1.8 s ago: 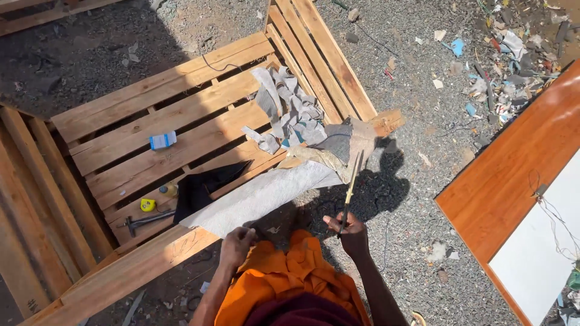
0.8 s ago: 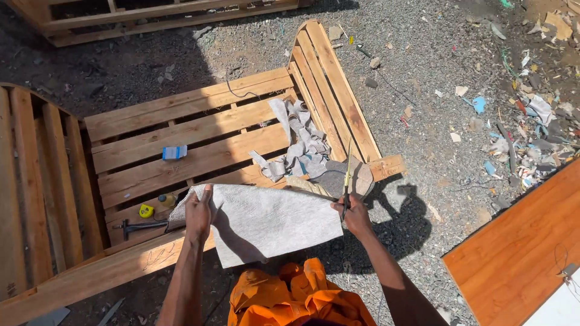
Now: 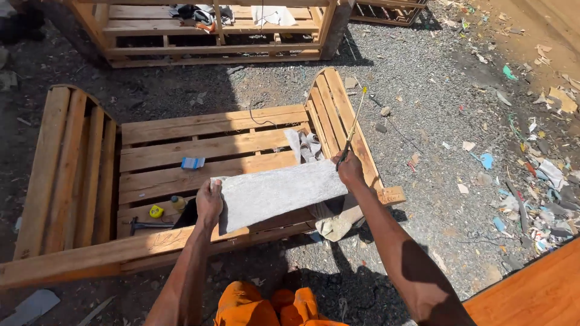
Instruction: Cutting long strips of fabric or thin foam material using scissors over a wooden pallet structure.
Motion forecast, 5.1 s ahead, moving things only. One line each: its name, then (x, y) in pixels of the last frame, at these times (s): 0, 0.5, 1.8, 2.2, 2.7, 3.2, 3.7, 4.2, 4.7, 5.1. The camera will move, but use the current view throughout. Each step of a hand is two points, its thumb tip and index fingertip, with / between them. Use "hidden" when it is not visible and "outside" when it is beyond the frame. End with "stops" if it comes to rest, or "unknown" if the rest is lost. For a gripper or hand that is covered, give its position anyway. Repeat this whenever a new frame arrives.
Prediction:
large brass-bladed scissors: (351, 136) (364, 218) outside (263, 321) (256, 306) (255, 294) (256, 281) (248, 265) (251, 254) (251, 246)
light gray fabric sheet: (279, 192) (292, 249) (282, 248) (277, 252) (275, 242) (272, 243) (272, 238) (277, 226) (291, 222) (293, 222)
long gray fabric strip: hidden hidden hidden hidden (243, 286) (244, 284) (241, 281) (234, 273) (240, 269) (232, 266)
left hand: (216, 178)/(220, 188) (263, 271)/(243, 274) (265, 302)/(267, 314) (256, 303)/(258, 319) (246, 309)/(248, 324) (247, 318)/outside (238, 325)/outside (226, 319)/outside (218, 316)/(221, 317) outside
right hand: (330, 157)/(334, 157) (352, 241)/(355, 243) outside (265, 324)/outside (254, 310)/outside (251, 302)/outside (251, 286)/(257, 310) (245, 273)/(248, 298) (247, 265)/(253, 289) (247, 259)/(258, 274)

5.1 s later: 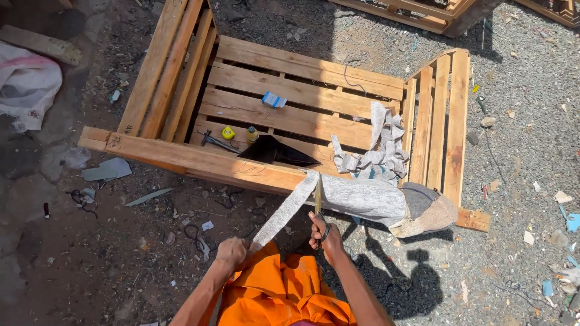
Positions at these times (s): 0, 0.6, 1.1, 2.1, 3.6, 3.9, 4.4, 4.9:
large brass-bladed scissors: (318, 205) (318, 214) (316, 218) (312, 198) (296, 178) (295, 180) (294, 176) (292, 153)
light gray fabric sheet: (357, 197) (354, 192) (348, 189) (346, 185) (335, 187) (329, 180) (329, 180) (331, 174)
long gray fabric strip: (285, 210) (309, 175) (310, 192) (298, 192) (280, 187) (280, 169) (284, 177) (277, 166)
left hand: (239, 246)/(247, 255) (324, 188)/(310, 181) (317, 195)/(301, 202) (301, 210)/(288, 213) (253, 235)/(253, 234) (275, 181)/(268, 178) (282, 146)/(280, 148) (283, 132)/(275, 136)
right hand: (310, 215)/(316, 232) (315, 227)/(312, 242) (310, 226)/(308, 246) (320, 217)/(312, 227) (292, 186)/(296, 203) (289, 192)/(295, 207) (293, 182)/(294, 204) (295, 155)/(295, 178)

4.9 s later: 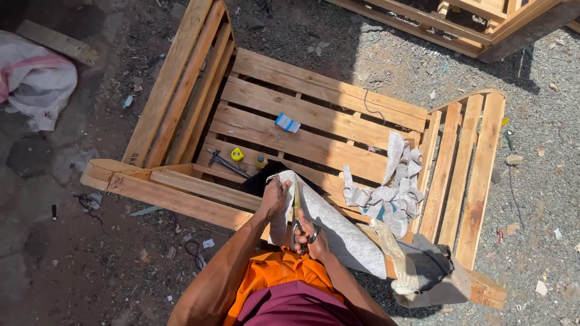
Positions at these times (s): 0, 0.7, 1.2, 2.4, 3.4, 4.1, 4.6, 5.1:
large brass-bladed scissors: (296, 206) (291, 177) (297, 156) (410, 259) (388, 236) (373, 276) (394, 275) (475, 214)
light gray fabric sheet: (335, 228) (342, 221) (333, 214) (328, 235) (322, 218) (310, 238) (325, 251) (356, 217)
long gray fabric strip: (280, 213) (269, 192) (266, 179) hidden hidden hidden hidden hidden
left hand: (290, 179)/(282, 178) (285, 165)/(277, 175) (281, 161)/(269, 171) (294, 206)/(276, 200) (300, 204)/(291, 193) (258, 257)/(254, 254) (287, 239)/(276, 227) (316, 205)/(295, 217)
right hand: (299, 210)/(297, 233) (304, 171)/(285, 200) (306, 152)/(294, 174) (380, 260)/(382, 268) (375, 246)/(379, 250) (338, 266)/(347, 275) (358, 274)/(366, 281) (422, 226)/(437, 230)

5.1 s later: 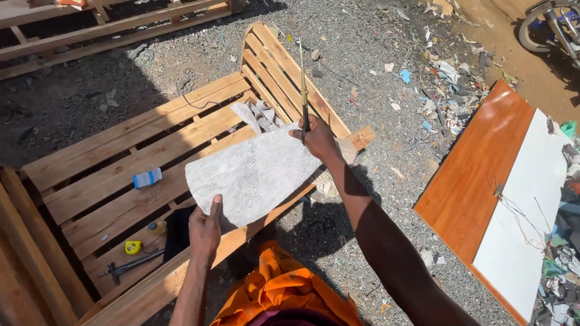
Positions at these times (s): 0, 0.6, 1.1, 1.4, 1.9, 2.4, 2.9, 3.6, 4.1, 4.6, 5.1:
large brass-bladed scissors: (304, 98) (333, 248) (327, 282) (310, 282) (301, 278) (294, 268) (289, 259) (281, 252) (270, 249) (263, 249) (260, 251)
light gray fabric sheet: (252, 175) (275, 211) (281, 215) (283, 217) (281, 217) (276, 217) (278, 213) (280, 209) (280, 204) (279, 201) (272, 206)
long gray fabric strip: hidden hidden hidden hidden hidden (272, 257) (274, 259) (271, 262) (265, 264) (258, 265) (243, 267)
left hand: (219, 198)/(216, 222) (282, 244)/(267, 263) (277, 253)/(261, 261) (278, 252)/(283, 268) (279, 252)/(280, 264) (287, 264)/(286, 278) (294, 279)/(294, 291) (281, 294)/(306, 307) (280, 318)/(285, 314) outside outside
right hand: (291, 135)/(301, 129) (334, 266)/(341, 278) (334, 289)/(347, 316) (318, 290)/(326, 314) (306, 291)/(320, 307) (300, 282)/(318, 292) (303, 268)/(309, 284) (288, 259)/(297, 280) (278, 253)/(284, 274) (270, 258)/(284, 274) (264, 268)/(281, 272)

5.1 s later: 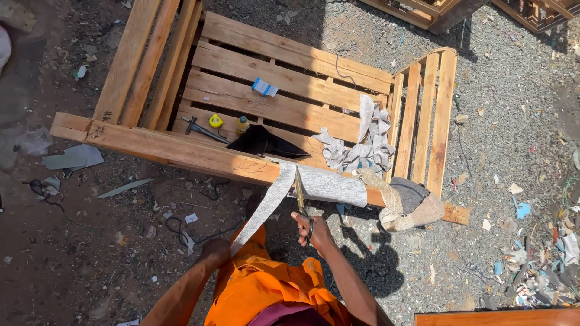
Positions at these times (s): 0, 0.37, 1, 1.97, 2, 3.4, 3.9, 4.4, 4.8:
large brass-bladed scissors: (301, 201) (302, 206) (308, 213) (290, 198) (290, 197) (279, 132) (283, 114) (295, 103) (307, 97)
light gray fabric sheet: (330, 185) (327, 185) (320, 183) (318, 181) (318, 181) (314, 171) (296, 169) (288, 164) (296, 161)
long gray fabric strip: (268, 204) (285, 178) (292, 196) (274, 191) (274, 190) (257, 159) (254, 150) (259, 146) (264, 143)
left hand: (225, 255)/(227, 257) (284, 183)/(277, 178) (299, 201)/(283, 198) (274, 215)/(269, 218) (273, 215)/(268, 218) (237, 209)/(225, 220) (209, 194)/(222, 216) (229, 205)/(221, 208) (205, 190)/(215, 210)
right hand: (293, 214)/(300, 230) (298, 222)/(299, 237) (307, 229)/(315, 254) (290, 209)/(288, 227) (289, 207)/(286, 227) (291, 131)/(276, 157) (294, 110)/(280, 134) (307, 99)/(294, 121) (315, 94)/(306, 110)

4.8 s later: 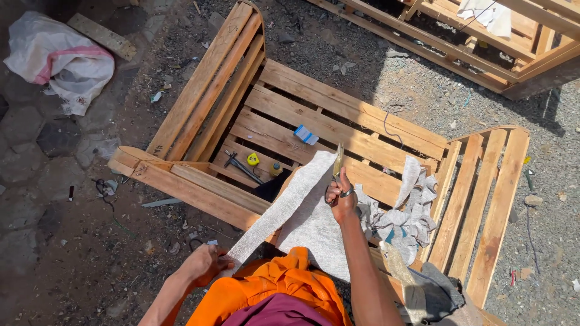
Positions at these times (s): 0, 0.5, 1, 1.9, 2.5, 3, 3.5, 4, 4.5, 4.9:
large brass-bladed scissors: (336, 170) (390, 201) (414, 316) outside (358, 316) (395, 307) (492, 296) outside outside outside
light gray fabric sheet: (313, 231) (310, 247) (310, 242) (306, 257) (309, 295) (309, 271) (374, 247) (334, 287) (340, 297) (339, 299)
long gray fabric strip: (285, 205) (310, 185) (405, 222) hidden hidden hidden hidden hidden hidden hidden
left hand: (216, 245)/(223, 263) (317, 191)/(305, 194) (346, 247)/(339, 241) (306, 306)/(292, 293) (284, 309)/(286, 309) (297, 277)/(280, 269) (352, 241)/(336, 220) (303, 324)/(303, 325) outside outside
right hand: (344, 170)/(333, 181) (388, 205)/(376, 219) (395, 321)/(383, 320) outside outside (365, 307)/(368, 309) (440, 290)/(451, 291) outside outside outside

